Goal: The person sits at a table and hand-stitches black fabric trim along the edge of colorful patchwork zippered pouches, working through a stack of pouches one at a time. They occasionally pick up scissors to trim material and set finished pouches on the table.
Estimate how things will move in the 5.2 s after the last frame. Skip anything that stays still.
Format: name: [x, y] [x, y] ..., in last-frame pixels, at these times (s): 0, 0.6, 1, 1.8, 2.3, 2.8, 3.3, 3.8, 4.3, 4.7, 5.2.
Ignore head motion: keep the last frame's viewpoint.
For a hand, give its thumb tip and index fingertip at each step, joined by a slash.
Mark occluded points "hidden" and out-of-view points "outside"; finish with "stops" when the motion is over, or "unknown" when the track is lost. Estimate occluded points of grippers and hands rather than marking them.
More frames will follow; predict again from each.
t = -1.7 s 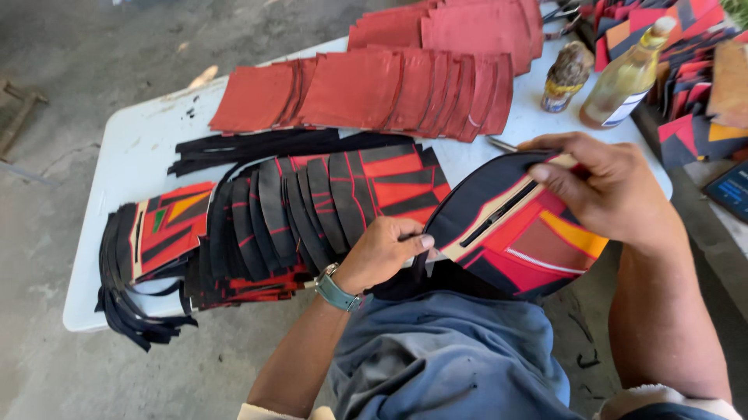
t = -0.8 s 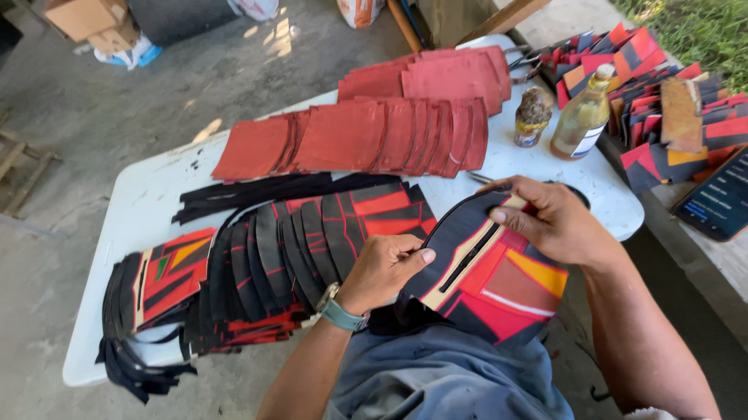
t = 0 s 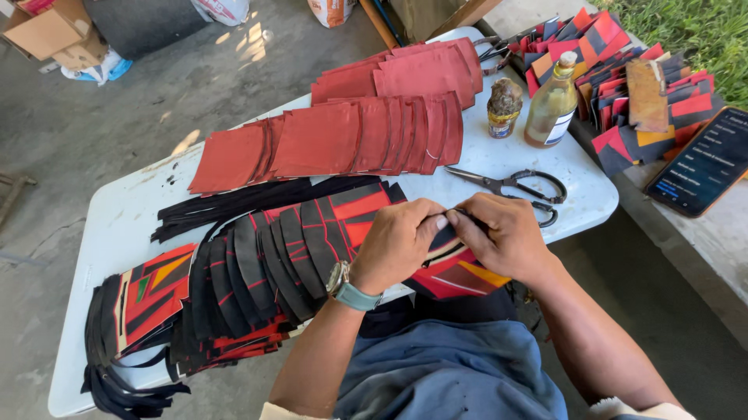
patchwork zippered pouch panel with brown and orange patches: [458, 264] [436, 274] [461, 248] [460, 233] [429, 233] [448, 250] stops
large black-handled scissors: [505, 186] [505, 186] [505, 186] [505, 186] [505, 186] [505, 186] [500, 190] [473, 212] [451, 217] stops
left hand: [443, 218]/[441, 216] [433, 230]/[421, 231] [415, 240]/[406, 242] [402, 260]/[394, 260] [375, 189]/[379, 182] [381, 209]/[377, 202] [388, 211]/[392, 200] [383, 216]/[390, 191] stops
right hand: [453, 219]/[459, 217] [449, 220]/[449, 218] [461, 195]/[464, 191] [460, 179]/[465, 170] [429, 289]/[415, 272] [489, 226]/[482, 202] [535, 222]/[520, 185] [500, 228]/[490, 206] [477, 233]/[467, 208] [480, 233]/[465, 208] [479, 227]/[464, 204]

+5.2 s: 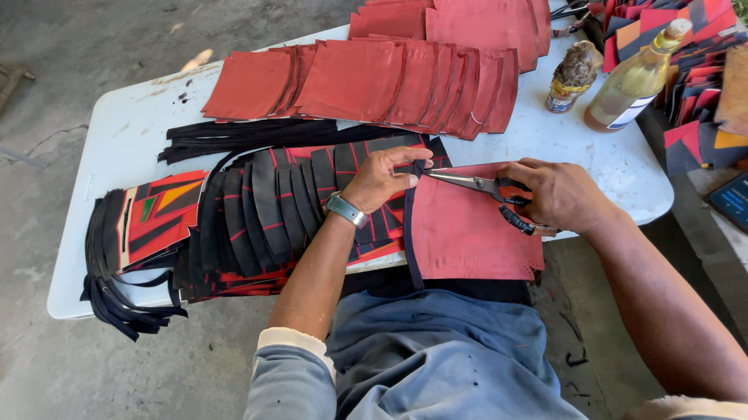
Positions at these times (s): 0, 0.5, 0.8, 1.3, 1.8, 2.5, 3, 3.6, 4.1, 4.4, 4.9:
patchwork zippered pouch panel with brown and orange patches: [471, 225] [472, 225] [471, 225] [472, 223] [472, 224] [477, 218] [411, 155] [118, 159] [149, 211] stops
large black-handled scissors: [493, 188] [495, 187] [496, 185] [499, 182] [499, 181] [558, 168] stops
left hand: [414, 181]/[430, 154] [414, 182]/[430, 156] [416, 182]/[430, 156] [415, 183]/[430, 155] [416, 179]/[429, 146] [438, 158]/[435, 138] [371, 184]/[356, 163] [118, 211]/[70, 202] [145, 221]/[133, 227] [148, 230]/[139, 248] [374, 208]/[364, 173]
right hand: [513, 206]/[502, 179] [521, 207]/[500, 175] [522, 206]/[498, 172] [531, 201]/[498, 167] [527, 197]/[510, 170] [530, 201]/[542, 135] [444, 202]/[417, 178] [482, 187]/[492, 166] [474, 191]/[479, 176] [474, 193]/[483, 195] [427, 234]/[430, 209]

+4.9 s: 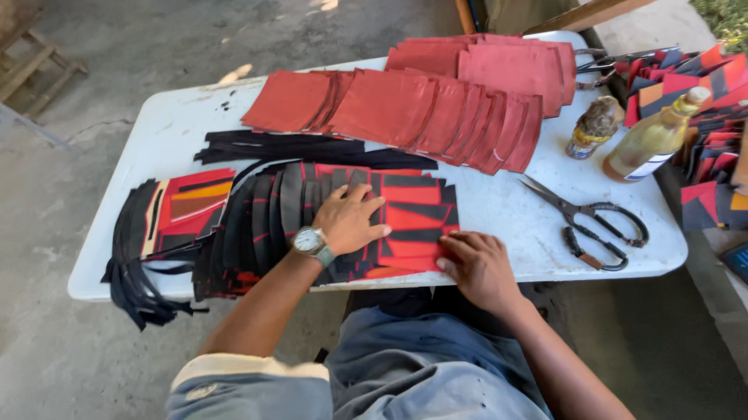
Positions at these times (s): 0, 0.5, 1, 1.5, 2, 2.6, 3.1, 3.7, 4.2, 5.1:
patchwork zippered pouch panel with green patch: [381, 108] [381, 108] [381, 108] [381, 108] [381, 108] [381, 108] [381, 108] [380, 103] [526, 217] [517, 260]
black fabric trim strip: hidden hidden [447, 160] [450, 169] [471, 173] [582, 218] [474, 227] [484, 195] [487, 228] [433, 172]
left hand: [394, 230]/[387, 195] [426, 157]/[425, 158] [443, 170]/[444, 155] [449, 169]/[450, 161] [381, 165]/[382, 164] [277, 132]/[275, 128] [470, 176]/[465, 171] [416, 123]/[412, 126] [452, 224]/[456, 211] [434, 176]/[444, 169]
right hand: [442, 260]/[447, 237] [471, 225]/[472, 214] [455, 161]/[462, 152] [456, 162]/[463, 151] [531, 174]/[536, 167] [688, 204]/[699, 200] [506, 175]/[517, 168] [508, 234]/[511, 222] [533, 223]/[580, 172] [576, 244]/[586, 234]

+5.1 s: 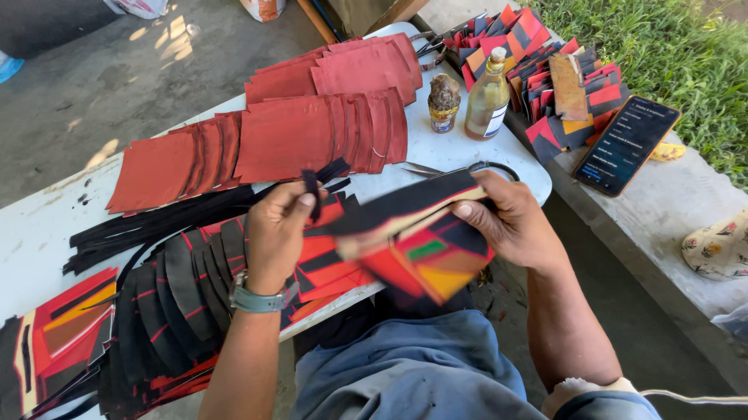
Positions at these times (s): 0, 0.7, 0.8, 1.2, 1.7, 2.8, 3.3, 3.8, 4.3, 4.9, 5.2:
patchwork zippered pouch panel with green patch: [418, 243] [439, 316] [439, 316] [440, 316] [439, 317] [426, 320] [436, 314] [432, 303] [433, 293] [437, 268] [437, 257]
black fabric trim strip: [311, 192] [384, 224] [384, 224] [387, 224] [387, 223] [395, 234] [397, 220] [394, 217] [399, 212] [405, 211] [407, 204]
left hand: [312, 196]/[321, 185] [373, 234]/[382, 227] [372, 235]/[383, 227] [376, 234]/[386, 226] [373, 235]/[383, 229] [379, 247]/[389, 234] [372, 247]/[392, 227] [370, 247]/[387, 234] [367, 257]/[382, 239] [366, 280]/[379, 259] [365, 291]/[376, 275]
right hand: [455, 210]/[461, 198] [410, 234]/[414, 246] [409, 235]/[413, 246] [408, 234]/[415, 247] [405, 236]/[413, 247] [414, 246]/[401, 238] [426, 224]/[415, 207] [428, 215]/[420, 198] [439, 201]/[431, 186] [461, 182]/[457, 163] [467, 175]/[465, 155]

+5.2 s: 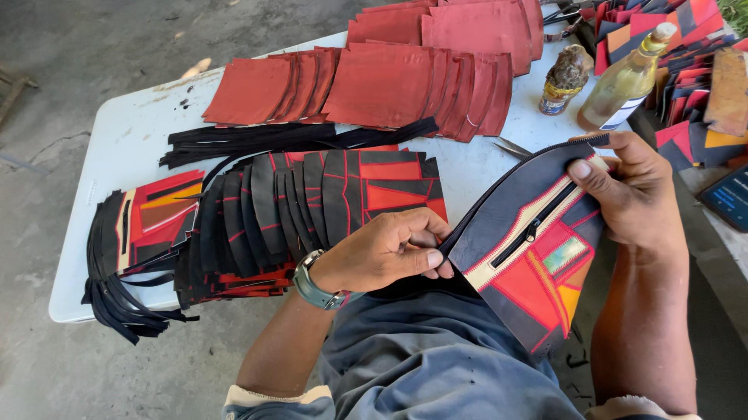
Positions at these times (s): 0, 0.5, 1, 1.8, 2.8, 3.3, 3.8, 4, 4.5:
patchwork zippered pouch panel with green patch: [528, 243] [525, 237] [520, 228] [504, 254] [485, 257] [536, 165] [495, 176] [467, 210] [475, 213]
large black-handled scissors: [514, 149] [514, 149] [514, 149] [514, 149] [514, 149] [514, 149] [514, 149] [514, 149] [554, 167]
black fabric trim strip: [503, 181] [499, 177] [497, 168] [484, 182] [490, 208] [525, 140] [421, 161] [399, 197] [408, 213]
left hand: [439, 255]/[452, 243] [450, 275]/[446, 231] [431, 235]/[430, 234] [451, 220]/[436, 221] [486, 211]/[475, 206] [458, 165]/[430, 161] [409, 115]/[394, 113] [388, 151]/[374, 157] [416, 176]/[399, 148]
right hand: [577, 166]/[581, 144] [572, 162]/[577, 143] [560, 170]/[573, 148] [524, 193]/[523, 169] [499, 208]/[500, 200] [587, 132]/[609, 132] [453, 242]/[450, 224] [429, 278]/[428, 241] [579, 208]/[579, 161]

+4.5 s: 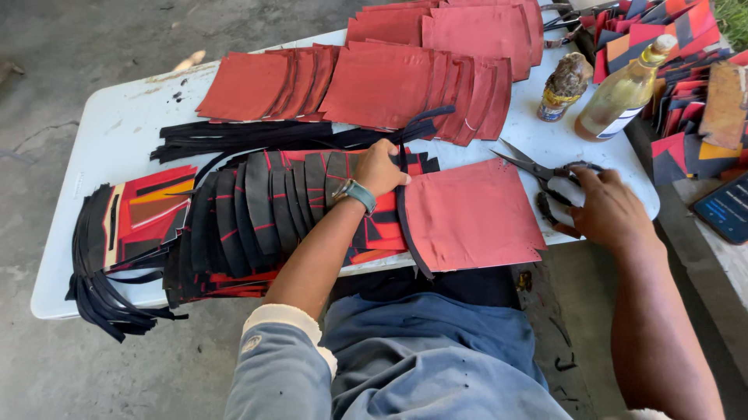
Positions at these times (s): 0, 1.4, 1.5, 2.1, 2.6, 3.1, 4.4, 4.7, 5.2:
patchwork zippered pouch panel with green patch: [470, 217] [471, 212] [471, 212] [475, 210] [495, 186] [414, 170] [145, 216] stops
large black-handled scissors: [549, 175] [483, 183] [483, 183] [551, 170] [565, 164] stops
black fabric trim strip: [402, 216] [411, 212] [411, 212] [410, 213] [429, 202] hidden [82, 233] stops
left hand: [411, 178]/[395, 150] [411, 156]/[409, 154] [411, 156]/[409, 153] [412, 164]/[407, 156] [456, 144]/[428, 127] [361, 165]/[369, 143] [112, 240]/[126, 268] [330, 147]/[324, 142] [454, 128]/[447, 116]
right hand: [572, 215]/[574, 169] [505, 202]/[494, 176] [505, 201]/[494, 176] [561, 198]/[564, 167] [528, 192]/[572, 108] [416, 239]/[405, 232] [449, 163]/[455, 145] [437, 155]/[443, 138] [467, 144]/[475, 127]

